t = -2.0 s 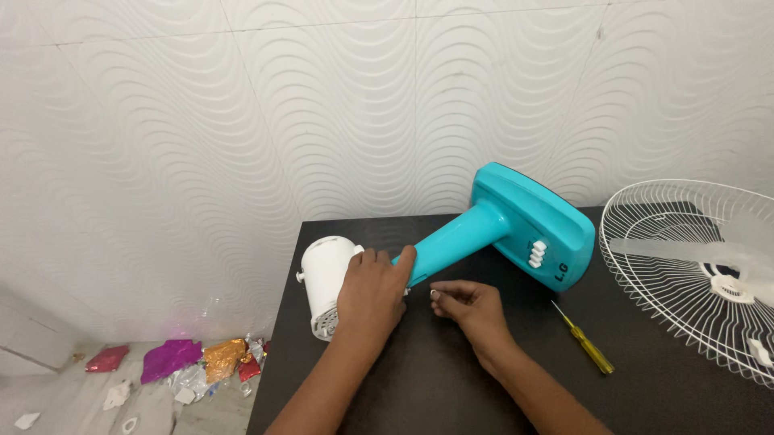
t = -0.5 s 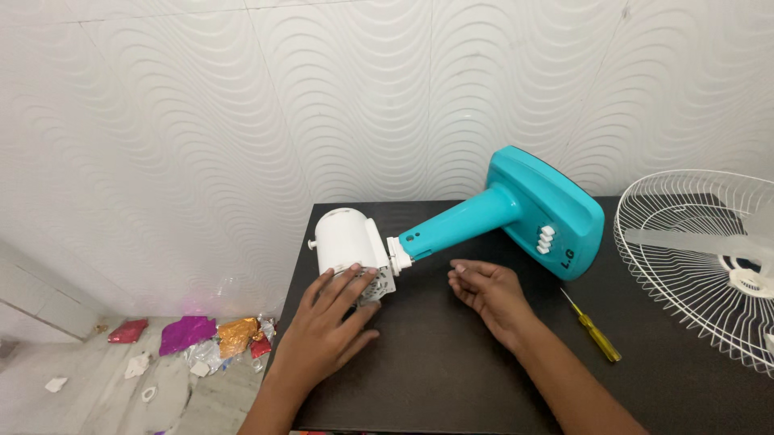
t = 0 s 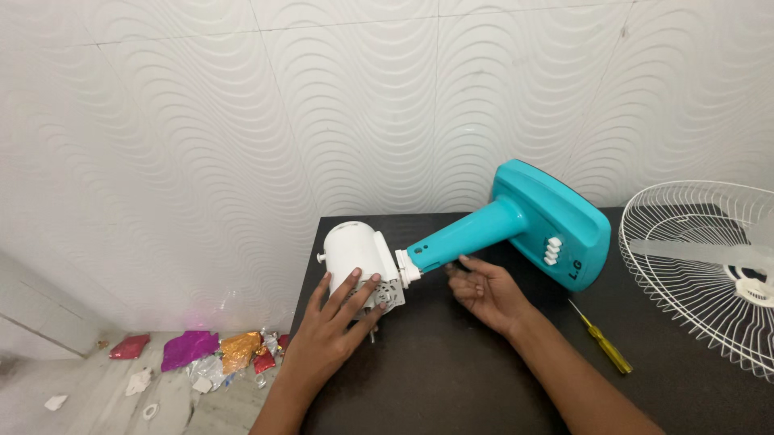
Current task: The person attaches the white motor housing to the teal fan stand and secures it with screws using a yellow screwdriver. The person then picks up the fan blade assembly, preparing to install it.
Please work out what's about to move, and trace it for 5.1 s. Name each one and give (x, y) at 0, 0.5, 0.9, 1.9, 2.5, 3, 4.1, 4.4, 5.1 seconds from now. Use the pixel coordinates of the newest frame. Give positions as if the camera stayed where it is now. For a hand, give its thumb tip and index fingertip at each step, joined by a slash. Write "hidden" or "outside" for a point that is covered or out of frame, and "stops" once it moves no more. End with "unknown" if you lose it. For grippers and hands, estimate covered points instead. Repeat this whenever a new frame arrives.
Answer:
teal fan stand with white motor housing: (472, 234) (471, 232) (473, 235) (490, 241) (498, 236) stops
left hand: (367, 326)/(380, 306) (368, 308)/(370, 301) (367, 299)/(370, 296) (379, 210)/(370, 219) (429, 273)/(425, 237) (450, 253)/(426, 232) (455, 249)/(431, 238) stops
right hand: (464, 259)/(460, 263) (461, 247)/(452, 255) (463, 233)/(438, 232) (470, 238)/(466, 250) (469, 231)/(459, 246) (474, 239)/(460, 252) (453, 311)/(454, 302) (456, 307)/(457, 300) (465, 305)/(462, 299)

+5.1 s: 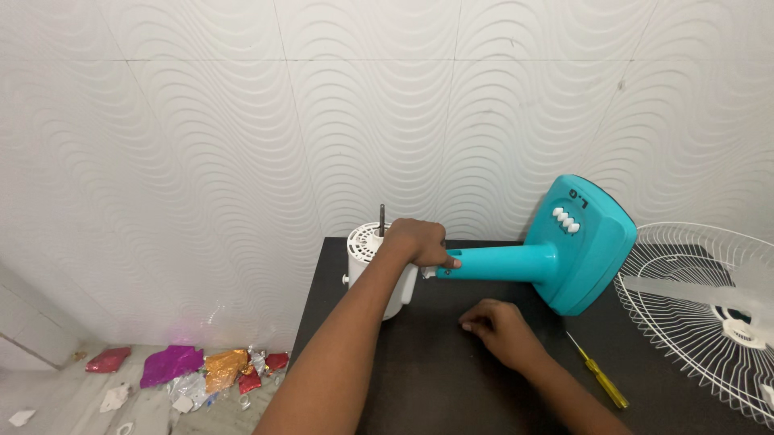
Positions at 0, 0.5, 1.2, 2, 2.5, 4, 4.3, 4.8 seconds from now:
right hand: (465, 327)/(462, 321) (472, 331)/(468, 327) (449, 282)/(455, 271) (446, 278)/(456, 278) (447, 276)/(454, 276) (444, 277)/(453, 275) (450, 279)/(456, 268) (447, 277)/(453, 278)

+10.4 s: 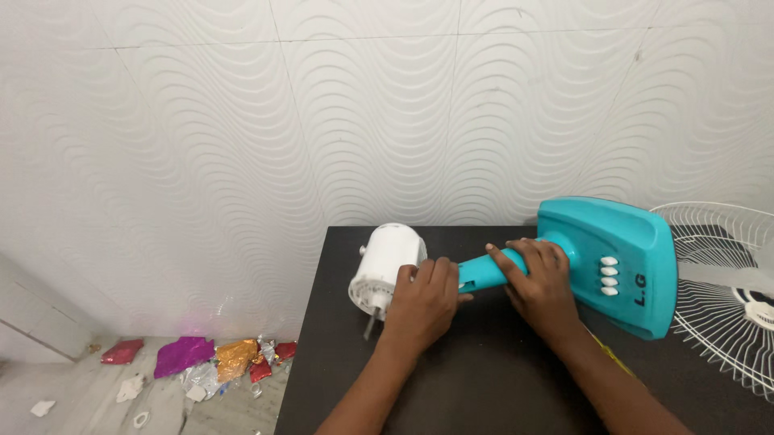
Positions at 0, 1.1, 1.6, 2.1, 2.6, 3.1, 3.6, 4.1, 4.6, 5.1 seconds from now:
teal fan stand with white motor housing: (505, 267) (497, 271) (495, 276) (492, 277) (490, 278) (517, 280) (500, 269) (499, 270) (490, 262) (490, 264)
yellow screwdriver: (607, 352) (607, 352) (607, 352) (607, 352) (607, 352) (607, 352) (607, 352) (607, 352) (598, 357) (519, 282)
small white plastic knob pin: (363, 250) (363, 250) (363, 250) (435, 230) (435, 227) (512, 261) (762, 307) (742, 324) (721, 343) (721, 343)
left hand: (471, 295)/(451, 264) (414, 239)/(402, 209) (419, 258)/(400, 224) (432, 242)/(445, 216) (436, 220)/(439, 221) (505, 256)/(490, 219) (441, 326)/(435, 269) (441, 324)/(435, 277) (441, 308)/(429, 267) (443, 311)/(429, 266)
right hand: (504, 277)/(488, 244) (494, 291)/(478, 257) (482, 296)/(475, 258) (478, 302)/(472, 260) (475, 305)/(471, 260) (491, 267)/(500, 237) (728, 306)/(742, 297) (702, 306)/(709, 300) (600, 374)/(611, 362) (522, 294)/(530, 280)

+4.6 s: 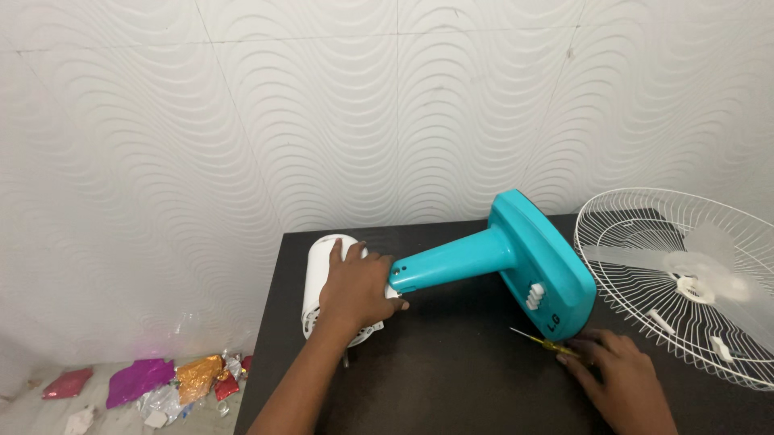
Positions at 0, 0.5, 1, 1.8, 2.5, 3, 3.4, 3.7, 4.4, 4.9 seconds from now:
teal fan stand with white motor housing: (451, 261) (451, 263) (439, 266) (446, 266) (447, 267) (444, 266) (440, 269) stops
yellow screwdriver: (553, 347) (468, 283) (403, 245) (396, 242) (396, 246) (391, 251) (395, 251) (390, 254) stops
left hand: (405, 311)/(392, 271) (407, 313)/(392, 269) (408, 313)/(391, 271) (409, 313)/(392, 272) (422, 281)/(409, 249) (410, 268)/(403, 258) (403, 267)/(404, 255) (407, 270)/(402, 254) (407, 269)/(410, 256) (406, 270)/(408, 259)
right hand: (560, 361)/(570, 348) (480, 292)/(487, 277) (407, 240)/(404, 226) (395, 239)/(393, 226) (380, 241)/(416, 237) (394, 238)/(384, 225) (383, 237)/(411, 232) (388, 240)/(404, 233) (394, 251)/(385, 239) (374, 242)/(408, 242)

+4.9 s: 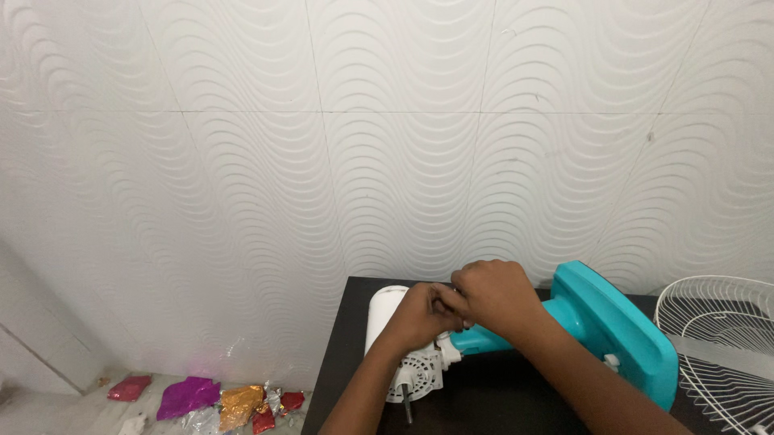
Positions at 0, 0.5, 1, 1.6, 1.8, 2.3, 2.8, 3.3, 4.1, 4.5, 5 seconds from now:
yellow screwdriver: (459, 308) (460, 304) (459, 304) (459, 305) (459, 306) (455, 303) (455, 306) (455, 308) (443, 296) (444, 297) (449, 300)
left hand: (467, 326)/(469, 315) (471, 326)/(464, 313) (468, 326)/(466, 313) (471, 321)/(467, 312) (471, 326)/(458, 310) (467, 318)/(461, 307) (462, 321)/(451, 315) (469, 317)/(459, 311) (461, 305)/(452, 301) (463, 311)/(450, 305) (467, 316)/(450, 312)
right hand: (438, 293)/(472, 298) (462, 293)/(466, 286) (443, 292)/(473, 297) (461, 294)/(459, 289) (460, 291)/(467, 288) (459, 292)/(465, 287) (441, 304)/(456, 298) (462, 279)/(473, 295) (478, 315)/(498, 318) stops

